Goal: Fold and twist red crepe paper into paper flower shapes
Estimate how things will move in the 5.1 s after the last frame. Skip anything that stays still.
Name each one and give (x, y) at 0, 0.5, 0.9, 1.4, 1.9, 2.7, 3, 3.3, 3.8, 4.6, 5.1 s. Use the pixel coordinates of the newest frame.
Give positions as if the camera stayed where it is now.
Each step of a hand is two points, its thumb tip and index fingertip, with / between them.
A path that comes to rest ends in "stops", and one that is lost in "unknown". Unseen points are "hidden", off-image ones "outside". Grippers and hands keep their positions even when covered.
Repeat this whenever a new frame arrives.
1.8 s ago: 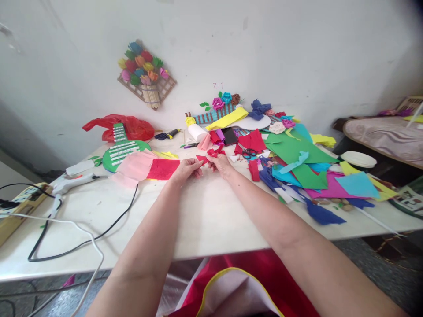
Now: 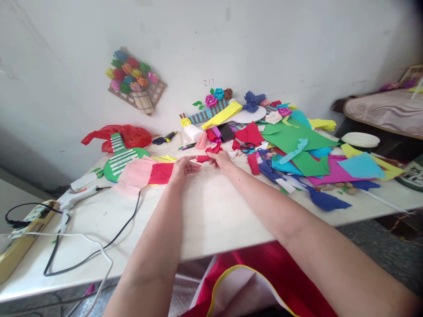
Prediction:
small twisted red crepe paper petal: (202, 159) (200, 167) (199, 171) (198, 173) (198, 174) (200, 172) (198, 172) (198, 172) (197, 172) (198, 171) (202, 159)
left hand: (193, 157)/(197, 159) (205, 164)/(199, 169) (206, 164)/(201, 173) (206, 164)/(203, 169) (207, 166)/(203, 170) (206, 165)/(203, 168) (205, 164)/(202, 167) (206, 164)/(201, 167) (206, 166)/(202, 168) (206, 166)/(201, 170) (199, 158)/(196, 163)
right hand: (207, 152)/(209, 158) (200, 157)/(204, 164) (203, 155)/(206, 161) (201, 157)/(206, 163) (201, 157)/(206, 162) (202, 155)/(207, 161) (201, 155)/(206, 161) (202, 154)/(206, 160) (199, 157)/(208, 163) (201, 156)/(207, 161) (205, 154)/(208, 158)

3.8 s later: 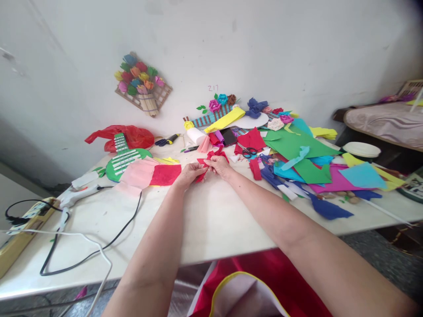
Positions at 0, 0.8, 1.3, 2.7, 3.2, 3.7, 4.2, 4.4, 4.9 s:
small twisted red crepe paper petal: (201, 175) (202, 174) (206, 162) (215, 155) (219, 153) stops
red crepe paper square: (165, 175) (165, 175) (165, 175) (159, 175) (159, 174) (199, 165) (199, 166) (199, 166) (201, 171)
left hand: (209, 169)/(204, 171) (209, 169)/(204, 173) (202, 161)/(198, 166) (182, 169)/(179, 167) (180, 171)/(180, 170) (197, 158)/(196, 160) (192, 158)/(192, 159) (191, 158)/(192, 158) (195, 161)/(195, 161)
right hand: (202, 160)/(210, 166) (203, 159)/(209, 164) (208, 157)/(211, 161) (214, 155)/(211, 156) (203, 168)/(201, 170) (207, 154)/(205, 160) (204, 156)/(202, 161) (205, 158)/(204, 157) (209, 156)/(209, 152)

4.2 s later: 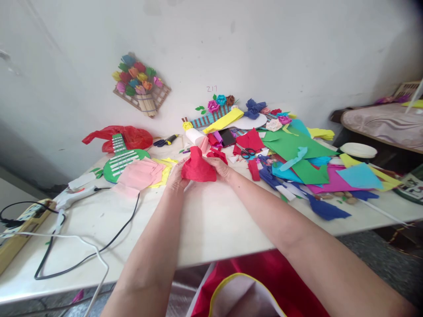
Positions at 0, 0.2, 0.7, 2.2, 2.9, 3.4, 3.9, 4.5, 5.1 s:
red crepe paper square: (198, 167) (198, 167) (199, 172) (204, 179) (206, 177) (206, 175) stops
left hand: (190, 159)/(191, 160) (190, 159)/(190, 159) (194, 162)/(193, 162) (201, 167)/(200, 166) (203, 169)/(203, 166) (201, 169)/(200, 165) (194, 167)/(195, 164) (196, 166)/(196, 162) (194, 162)/(193, 167)
right hand: (203, 157)/(201, 162) (203, 159)/(203, 158) (208, 157)/(207, 153) (203, 164)/(204, 164) (204, 163)/(208, 166) (204, 165)/(206, 167) (207, 166)/(203, 162) stops

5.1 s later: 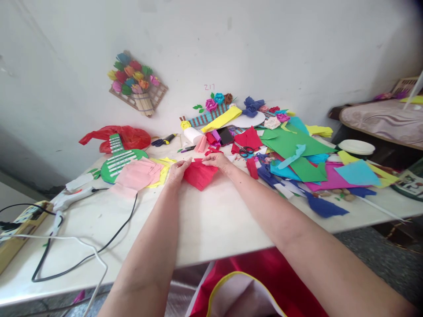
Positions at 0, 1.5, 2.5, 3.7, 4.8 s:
left hand: (192, 161)/(191, 167) (193, 165)/(195, 160) (195, 166)/(197, 160) (195, 166)/(197, 159) (197, 164)/(198, 163)

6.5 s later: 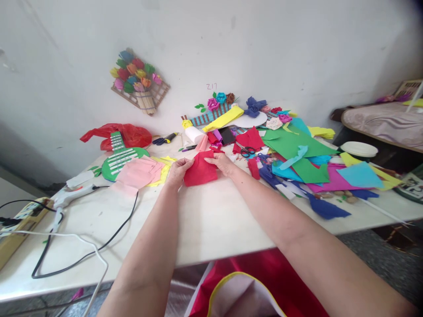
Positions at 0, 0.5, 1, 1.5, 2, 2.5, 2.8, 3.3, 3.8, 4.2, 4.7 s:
red crepe paper square: (200, 171) (204, 176) (204, 181) (205, 175) (204, 177) (202, 179) stops
right hand: (204, 158)/(204, 159) (202, 165)/(203, 161) (200, 169)/(200, 166) (202, 163)/(204, 163) (204, 163)/(199, 159) (205, 165)/(199, 165) (202, 160)/(201, 167) (200, 164)/(200, 168) (203, 159)/(204, 164) (203, 159)/(206, 162) (200, 166)/(206, 168)

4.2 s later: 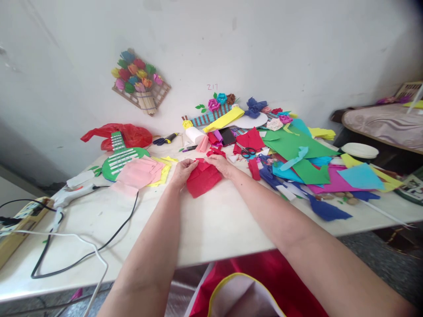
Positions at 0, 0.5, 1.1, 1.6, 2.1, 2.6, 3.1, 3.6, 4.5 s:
left hand: (200, 162)/(196, 166) (201, 163)/(196, 168) (200, 163)/(196, 167) (201, 165)/(197, 168) (198, 161)/(197, 167) (202, 166)/(197, 168) (192, 156)/(194, 166) (195, 161)/(196, 166) (199, 163)/(198, 168)

